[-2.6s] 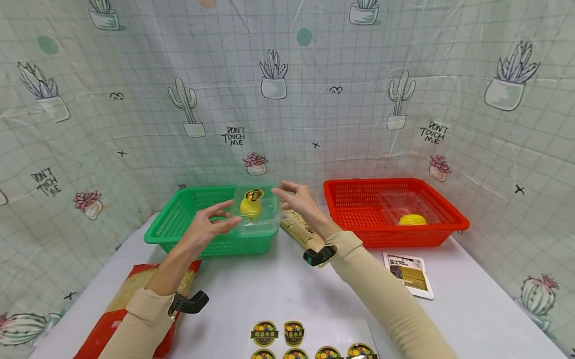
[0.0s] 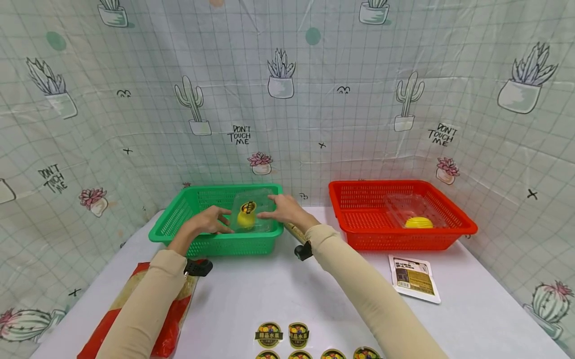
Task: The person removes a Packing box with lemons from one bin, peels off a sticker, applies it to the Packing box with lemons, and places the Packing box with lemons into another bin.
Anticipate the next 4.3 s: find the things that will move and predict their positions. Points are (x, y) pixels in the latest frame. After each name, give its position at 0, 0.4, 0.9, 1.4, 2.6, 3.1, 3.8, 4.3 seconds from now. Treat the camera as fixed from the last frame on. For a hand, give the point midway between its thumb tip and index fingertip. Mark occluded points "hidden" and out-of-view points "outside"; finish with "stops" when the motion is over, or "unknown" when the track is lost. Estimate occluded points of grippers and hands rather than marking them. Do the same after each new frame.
clear plastic box with lemon: (414, 213) (414, 213) (414, 213) (414, 213) (412, 213) (404, 215) (379, 215) (378, 215)
left hand: (236, 220) (236, 223) (236, 221) (251, 211) (359, 221) (370, 221) stops
right hand: (265, 205) (267, 208) (268, 208) (304, 198) (424, 209) (419, 214) (395, 221) (394, 219)

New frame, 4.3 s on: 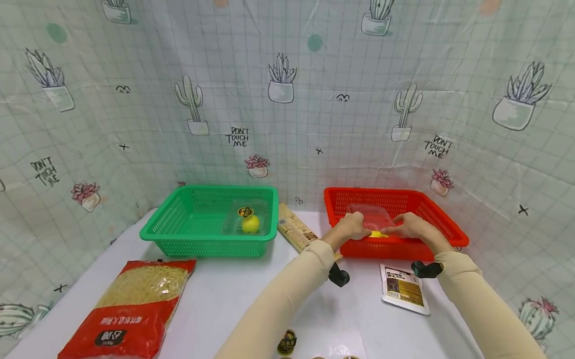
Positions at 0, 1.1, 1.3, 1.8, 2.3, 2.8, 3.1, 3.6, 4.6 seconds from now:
clear plastic box with lemon: (373, 222) (371, 211) (367, 210) (353, 219) (338, 230) (321, 240) (314, 251) (306, 270) (288, 277)
left hand: (368, 229) (354, 201) (350, 201) (333, 205) (316, 218) (297, 232) (289, 238) (277, 246) (260, 253)
right hand: (388, 227) (389, 202) (385, 196) (374, 188) (359, 203) (351, 222) (349, 234) (344, 262) (323, 276)

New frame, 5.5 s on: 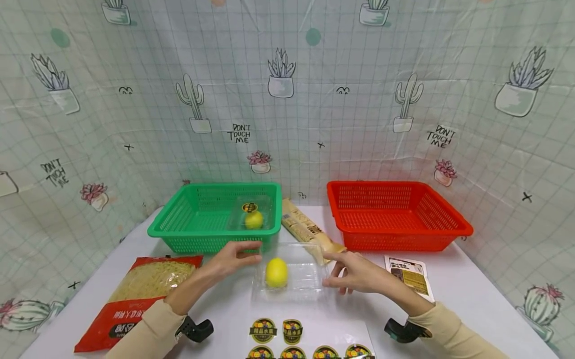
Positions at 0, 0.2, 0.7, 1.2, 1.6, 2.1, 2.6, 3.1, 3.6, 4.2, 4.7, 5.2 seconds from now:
round black and gold sticker: (292, 331) (292, 331) (292, 331) (292, 331) (292, 331) (291, 330) (291, 330) (294, 305) (296, 271) (294, 260) (297, 256) (292, 246)
left hand: (264, 249) (264, 248) (260, 264) (271, 311) (276, 329) (273, 335) (273, 334) (282, 316) (296, 263) (294, 250) (294, 250) (288, 241)
right hand: (324, 268) (324, 267) (321, 300) (307, 329) (305, 330) (304, 329) (305, 330) (306, 304) (305, 273) (305, 263) (308, 250) (301, 247)

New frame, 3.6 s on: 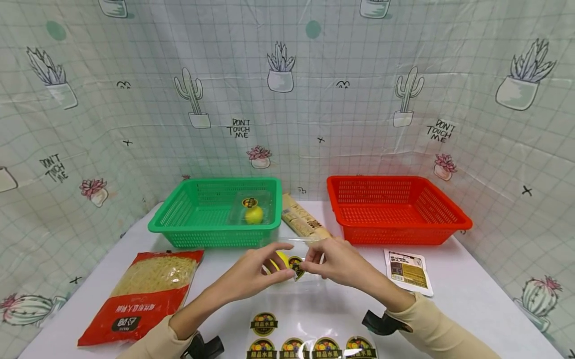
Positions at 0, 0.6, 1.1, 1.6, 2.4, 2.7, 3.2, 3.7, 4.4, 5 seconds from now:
round black and gold sticker: (296, 266) (295, 255) (297, 251) (292, 241) (291, 254) stops
left hand: (296, 258) (294, 245) (294, 245) (289, 236) (288, 250) stops
right hand: (306, 268) (305, 258) (308, 245) (301, 242) (299, 251) (298, 252) (298, 250) (299, 251) (300, 252) (302, 242)

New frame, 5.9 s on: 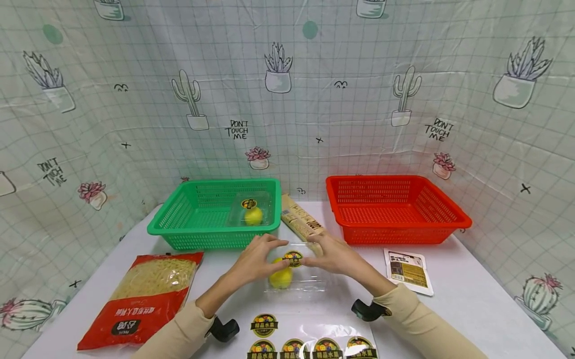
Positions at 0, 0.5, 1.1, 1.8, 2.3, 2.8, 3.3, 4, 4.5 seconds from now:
left hand: (291, 251) (293, 251) (292, 247) (291, 247) (293, 252) (292, 247) (290, 249) (294, 251) (278, 244)
right hand: (305, 249) (303, 249) (304, 249) (306, 250) (303, 252) (303, 248) (306, 250) (302, 251) (316, 253)

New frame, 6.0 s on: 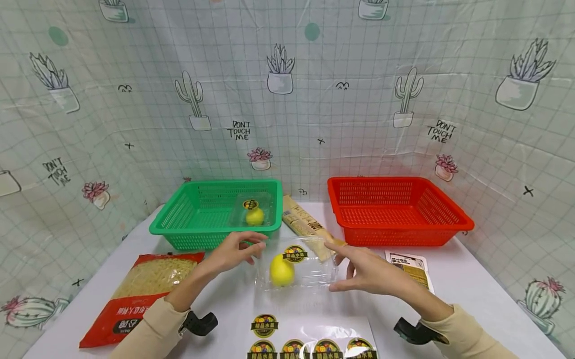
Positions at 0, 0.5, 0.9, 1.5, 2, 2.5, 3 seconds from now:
clear plastic box with lemon: (295, 265) (286, 236) (261, 217) (238, 201) (216, 198) (206, 205) (206, 209)
round black and gold sticker: (295, 254) (285, 223) (261, 202) (231, 185) (209, 184) (202, 192) (203, 202)
left hand: (269, 241) (255, 218) (235, 206) (211, 195) (192, 195) (186, 201) (188, 207)
right hand: (328, 264) (325, 231) (301, 201) (263, 181) (235, 192) (225, 207) (225, 212)

